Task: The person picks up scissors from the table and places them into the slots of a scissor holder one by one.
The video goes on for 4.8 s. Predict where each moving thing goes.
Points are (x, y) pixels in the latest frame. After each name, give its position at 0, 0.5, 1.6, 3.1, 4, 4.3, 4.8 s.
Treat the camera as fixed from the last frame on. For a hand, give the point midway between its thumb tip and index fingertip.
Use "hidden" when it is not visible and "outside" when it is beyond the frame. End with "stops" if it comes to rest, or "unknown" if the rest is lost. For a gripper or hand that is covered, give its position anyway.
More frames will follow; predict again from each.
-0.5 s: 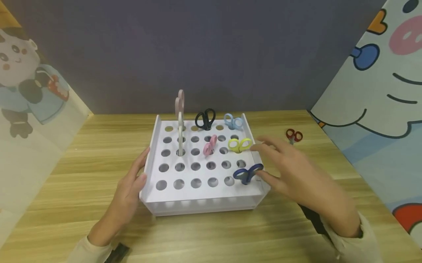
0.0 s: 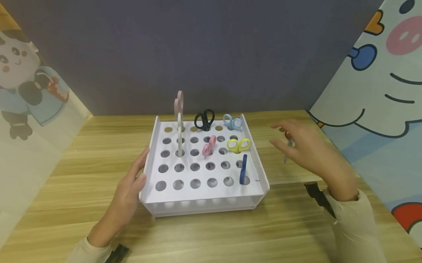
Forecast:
red-handled scissors: (290, 142) (290, 142) (294, 153) (299, 143) (295, 134) (295, 131) (293, 124)
right hand: (274, 134) (287, 127) (290, 146) (293, 129) (293, 122) (293, 120) (293, 115)

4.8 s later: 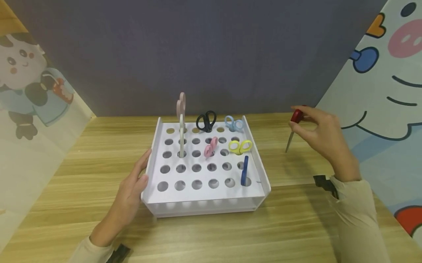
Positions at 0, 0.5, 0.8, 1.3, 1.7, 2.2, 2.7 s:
red-handled scissors: (294, 126) (290, 121) (287, 119) (282, 121) (273, 119) (216, 146) hidden
right hand: (294, 116) (293, 112) (292, 110) (295, 107) (285, 111) (218, 146) unknown

